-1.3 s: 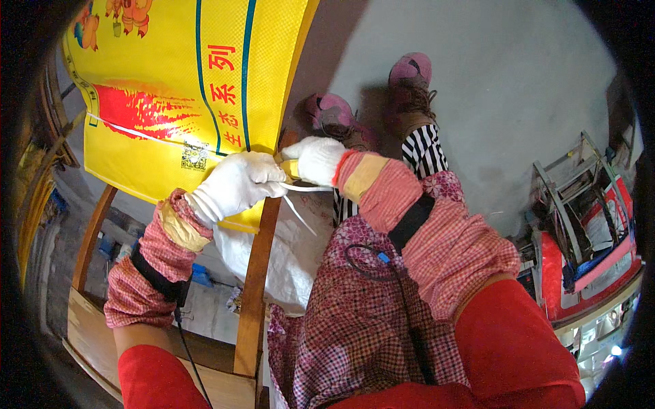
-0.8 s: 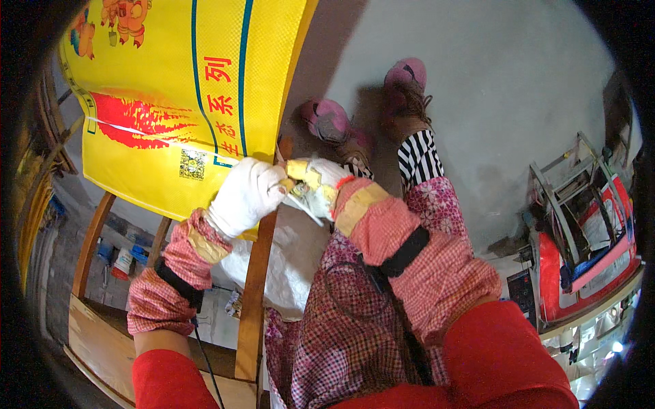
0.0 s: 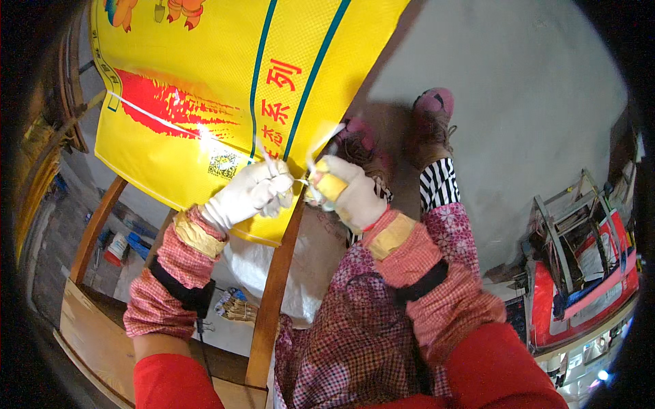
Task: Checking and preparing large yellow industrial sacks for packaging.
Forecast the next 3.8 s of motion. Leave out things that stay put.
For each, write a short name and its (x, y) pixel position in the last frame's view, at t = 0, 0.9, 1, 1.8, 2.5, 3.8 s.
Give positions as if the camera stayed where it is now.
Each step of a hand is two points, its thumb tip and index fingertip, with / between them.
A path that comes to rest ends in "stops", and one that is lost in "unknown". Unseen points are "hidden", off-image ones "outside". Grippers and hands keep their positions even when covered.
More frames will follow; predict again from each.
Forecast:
white plastic tying string: (299, 181) (302, 170) (301, 165) (325, 181) (297, 183) (129, 174)
left hand: (288, 182)/(287, 191) (366, 228)/(370, 201) (356, 217)/(361, 188) (310, 171)/(307, 168) (317, 167)/(323, 166) (78, 61)/(84, 52)
right hand: (313, 181)/(312, 184) (318, 205)/(321, 198) (321, 197)/(324, 190) (354, 158)/(332, 168) (336, 160)/(338, 149) (556, 9)/(546, 5)

